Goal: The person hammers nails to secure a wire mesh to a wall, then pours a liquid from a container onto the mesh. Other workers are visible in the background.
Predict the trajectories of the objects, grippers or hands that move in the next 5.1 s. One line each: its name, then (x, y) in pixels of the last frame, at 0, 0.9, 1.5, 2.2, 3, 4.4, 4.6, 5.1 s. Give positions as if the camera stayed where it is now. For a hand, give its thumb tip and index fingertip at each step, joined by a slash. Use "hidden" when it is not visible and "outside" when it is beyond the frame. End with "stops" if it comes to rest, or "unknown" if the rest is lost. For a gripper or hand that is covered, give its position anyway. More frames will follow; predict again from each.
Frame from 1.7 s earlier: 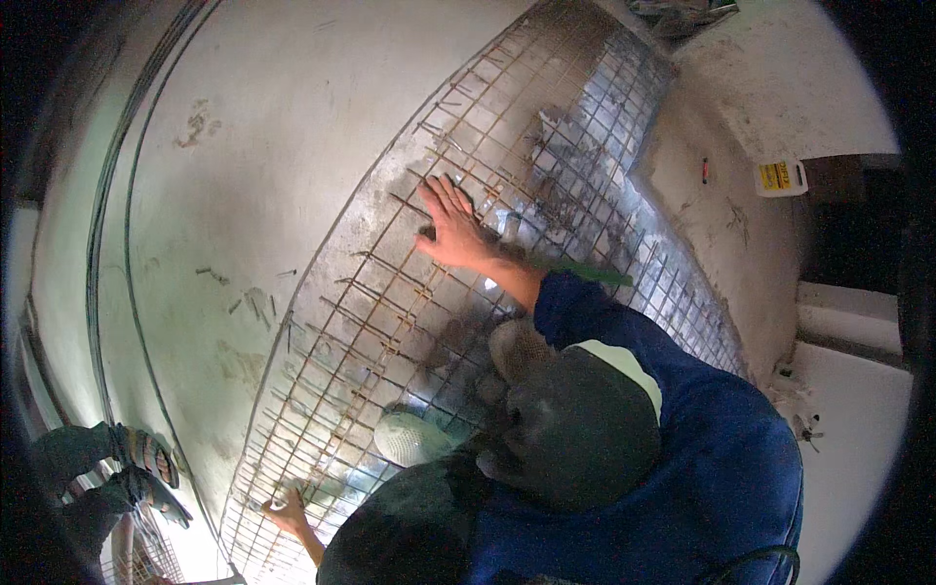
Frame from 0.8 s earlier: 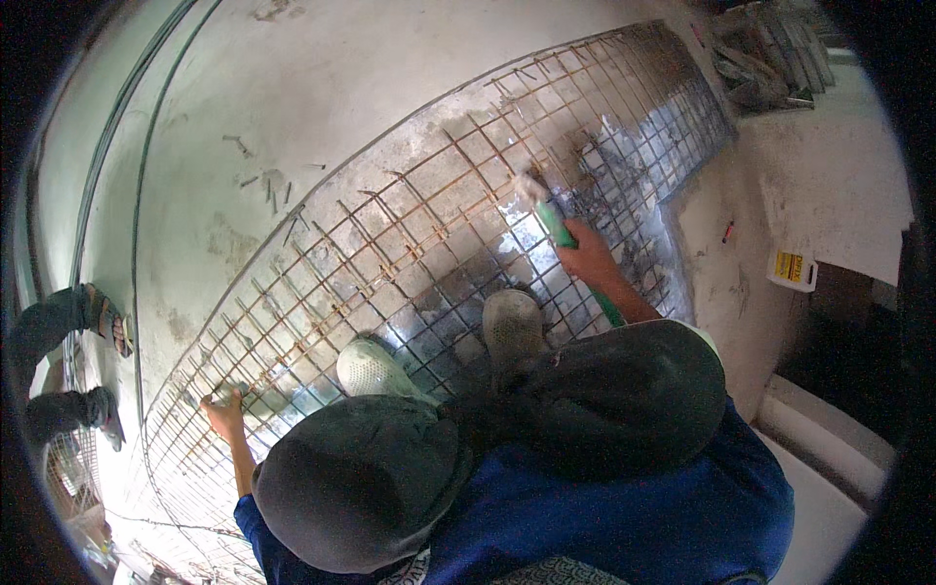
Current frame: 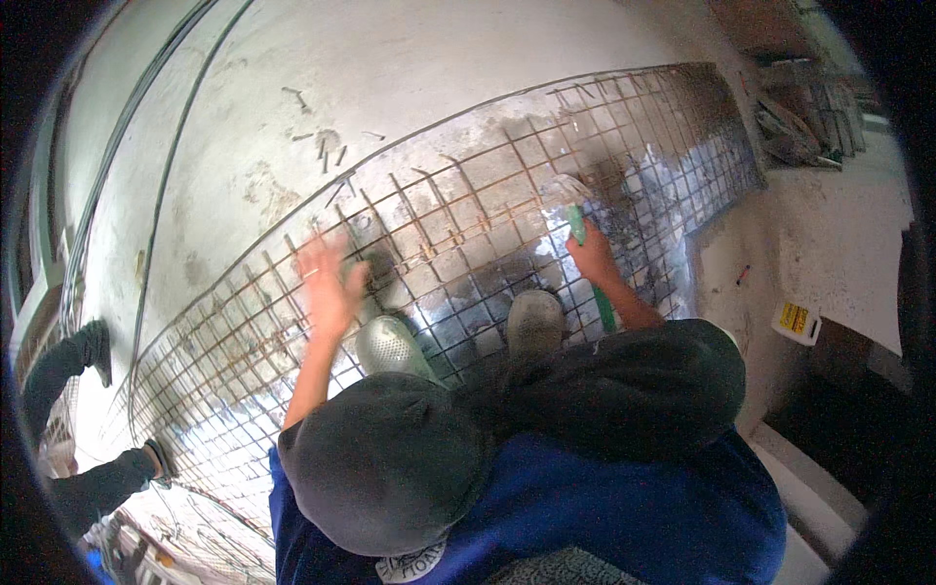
claw hammer with green handle: (578, 227) (525, 233) (542, 233) (571, 202) hidden hidden hidden hidden
left hand: (358, 271)/(339, 239) (435, 248)/(428, 210) (435, 254)/(423, 208) (457, 237)/(441, 193) (411, 507)/(365, 478) outside outside outside
right hand: (568, 241)/(576, 226) (523, 251)/(525, 229) (532, 247)/(541, 240) (563, 209)/(568, 197) (701, 212)/(684, 190) unknown

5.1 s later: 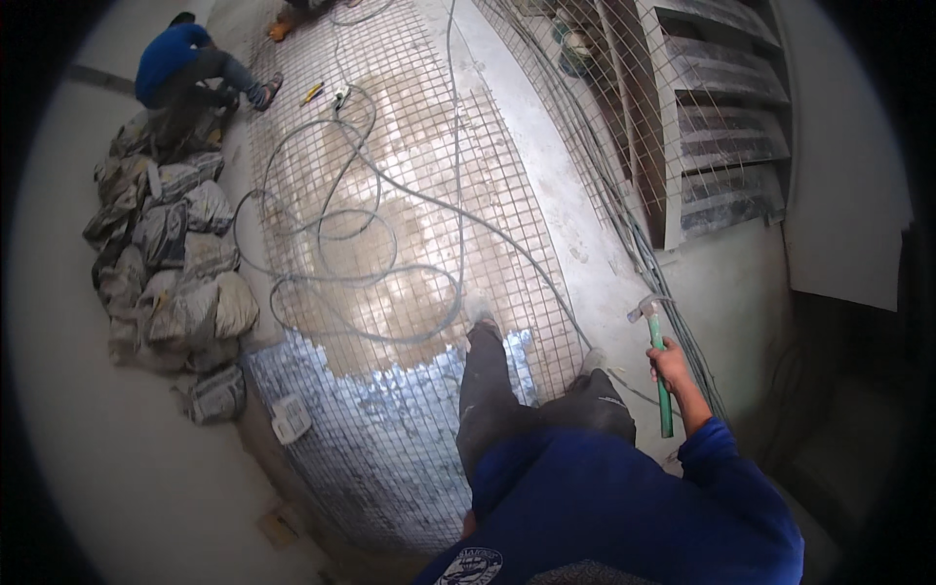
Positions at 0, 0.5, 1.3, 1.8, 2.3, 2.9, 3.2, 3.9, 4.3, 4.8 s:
claw hammer with green handle: (657, 342) (604, 369) (482, 159) (495, 163) (496, 164) (490, 175) (488, 175) (488, 160) (502, 141) (514, 128)
narrow strip of rusty wire mesh: (544, 322) (544, 322) (544, 322) (544, 322) (544, 322) (544, 322) (494, 144) stops
left hand: (481, 494)/(477, 489) (356, 279)/(356, 268) (287, 174)/(291, 183) (423, 72)/(430, 72) (456, 93)/(460, 93) (462, 96)/(468, 93) (473, 102)/(481, 96) stops
right hand: (646, 353)/(651, 349) (592, 369)/(597, 369) (470, 142)/(478, 146) (481, 148)/(488, 150) (487, 151)/(496, 151) (477, 160)/(485, 161) (474, 160)/(482, 161) (476, 148)/(489, 149) (490, 131)/(505, 127) (504, 117)/(517, 114)

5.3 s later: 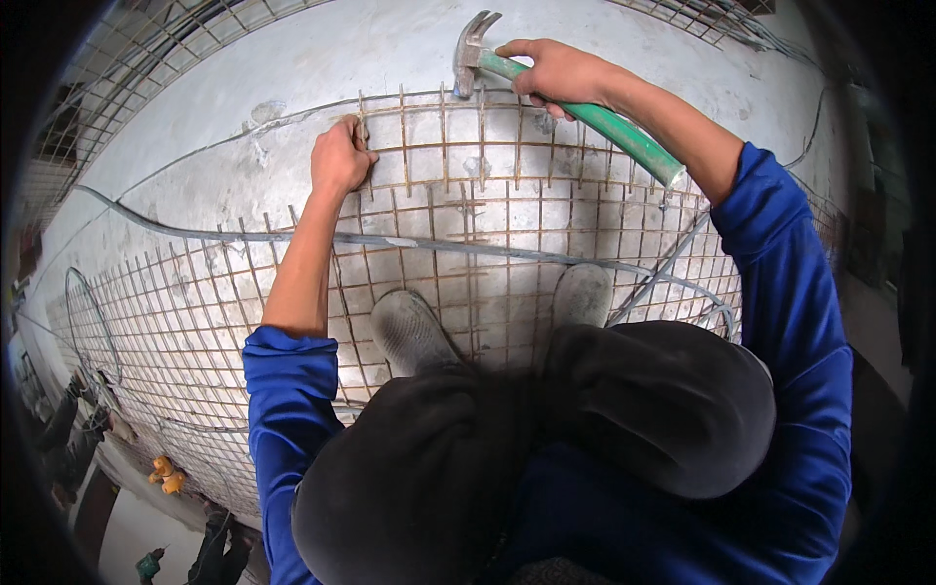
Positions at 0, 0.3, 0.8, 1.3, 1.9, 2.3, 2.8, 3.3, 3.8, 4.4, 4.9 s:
claw hammer with green handle: (538, 83) (538, 93) (571, 139) (528, 300) (528, 300) (528, 300) (528, 300) (528, 300) (528, 300) (520, 292) (545, 67)
narrow strip of rusty wire mesh: (544, 143) (541, 144) (546, 144) (598, 147) (577, 144) (568, 146) (564, 145) (563, 146) (570, 147) (552, 148) (551, 149)
left hand: (373, 154)/(357, 142) (373, 154)/(357, 140) (366, 158)/(358, 142) (359, 161)/(352, 144) (362, 162)/(354, 147) (366, 165)/(356, 148) stops
right hand: (525, 88)/(502, 56) (525, 99)/(507, 60) (586, 166)/(564, 120) (561, 229)/(555, 208) (576, 167)/(582, 149) (578, 169)/(584, 152) (579, 169)/(584, 152) (574, 172)/(584, 152) (572, 170)/(584, 153) (545, 307)/(527, 280) (534, 79)/(522, 34)

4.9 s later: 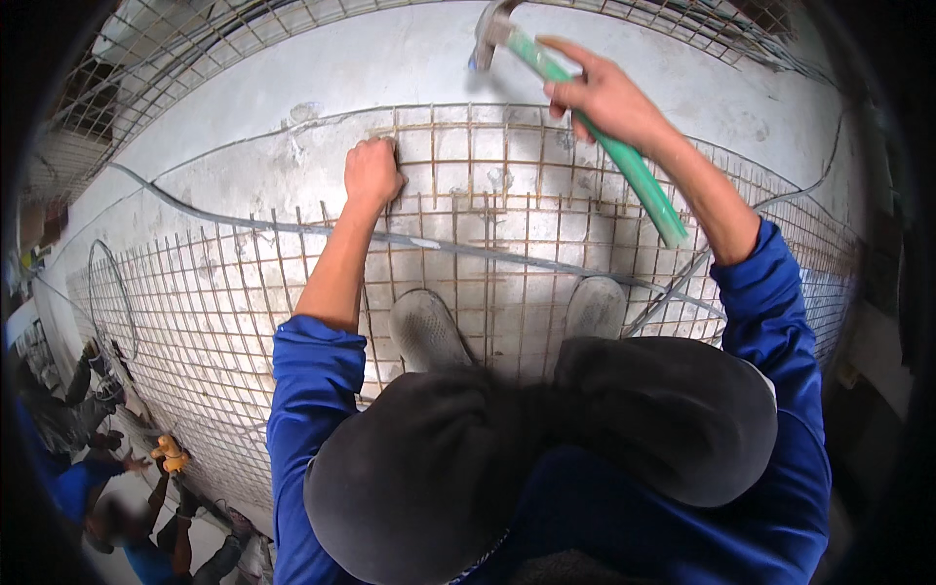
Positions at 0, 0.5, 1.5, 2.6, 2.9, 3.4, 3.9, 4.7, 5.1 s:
claw hammer with green handle: (563, 83) (547, 69) (545, 71) (551, 125) (559, 93) (556, 135) (592, 237) (672, 261) (713, 250)
narrow strip of rusty wire mesh: (570, 164) (568, 162) (570, 166) (561, 173) (564, 170) (565, 174) (612, 183) (652, 189) (656, 183)
left hand: (392, 174)/(389, 159) (400, 178)/(391, 162) (401, 182)/(391, 166) (390, 180)/(389, 171) (388, 178)/(388, 168) (386, 177)/(388, 169) (387, 188)/(380, 172) (376, 192)/(373, 172) (382, 194)/(376, 170)
right hand: (552, 95)/(543, 53) (533, 70)/(523, 36) (525, 70)/(512, 40) (540, 118)/(525, 81) (548, 102)/(534, 63) (543, 136)/(527, 97) (597, 265)/(594, 211) (663, 273)/(682, 239) (710, 255)/(719, 223)

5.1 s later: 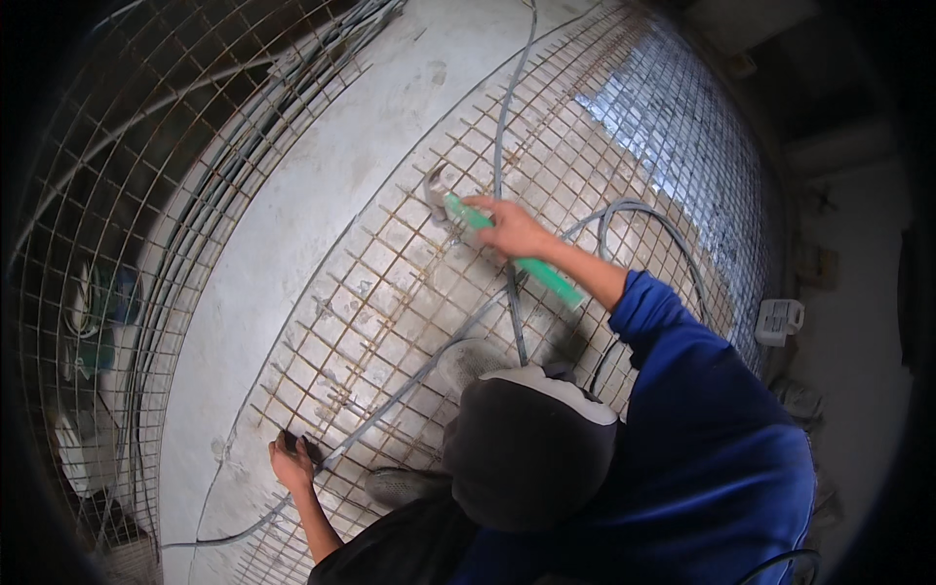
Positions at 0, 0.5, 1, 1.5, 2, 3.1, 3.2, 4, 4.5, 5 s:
claw hammer with green handle: (486, 228) (554, 128) (532, 136) (541, 161) (538, 182) (556, 154) (557, 175) (403, 149) (310, 329) (305, 300)
narrow strip of rusty wire mesh: (427, 219) (433, 214) (452, 189) (453, 175) (455, 172) (446, 184) (406, 214) (391, 254) (333, 329) (329, 314)
left hand: (299, 443)/(282, 433) (299, 443)/(283, 433) (298, 445)/(281, 435) (301, 443)/(283, 433) (302, 444)/(281, 432) (305, 451)/(282, 438) (313, 449)/(296, 439) (325, 412)/(297, 411) (326, 400)/(305, 407) (324, 394)/(304, 404)
right hand: (483, 240)/(467, 205) (562, 136)/(542, 117) (549, 140)/(527, 125) (543, 169)/(535, 142) (531, 180)/(542, 167) (559, 144)/(570, 137) (570, 143)/(580, 130) (426, 177)/(421, 137) (333, 330)/(309, 307) (327, 304)/(288, 290)

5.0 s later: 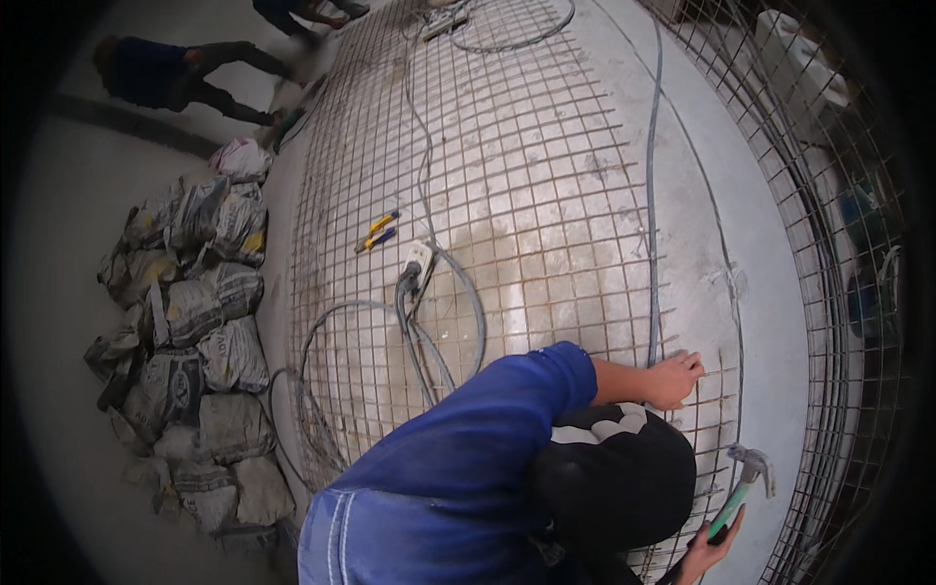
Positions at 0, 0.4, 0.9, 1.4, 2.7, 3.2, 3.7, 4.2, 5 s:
claw hammer with green handle: (728, 512) (761, 532) outside hidden outside outside outside outside hidden
narrow strip of rusty wire mesh: (705, 490) (664, 542) stops
left hand: (675, 410)/(684, 379) (671, 400)/(692, 371) (369, 461)/(381, 437) (228, 543)/(246, 524) (255, 584)/outside outside unknown
right hand: (711, 524)/(743, 507) (741, 553)/(765, 534) outside unknown

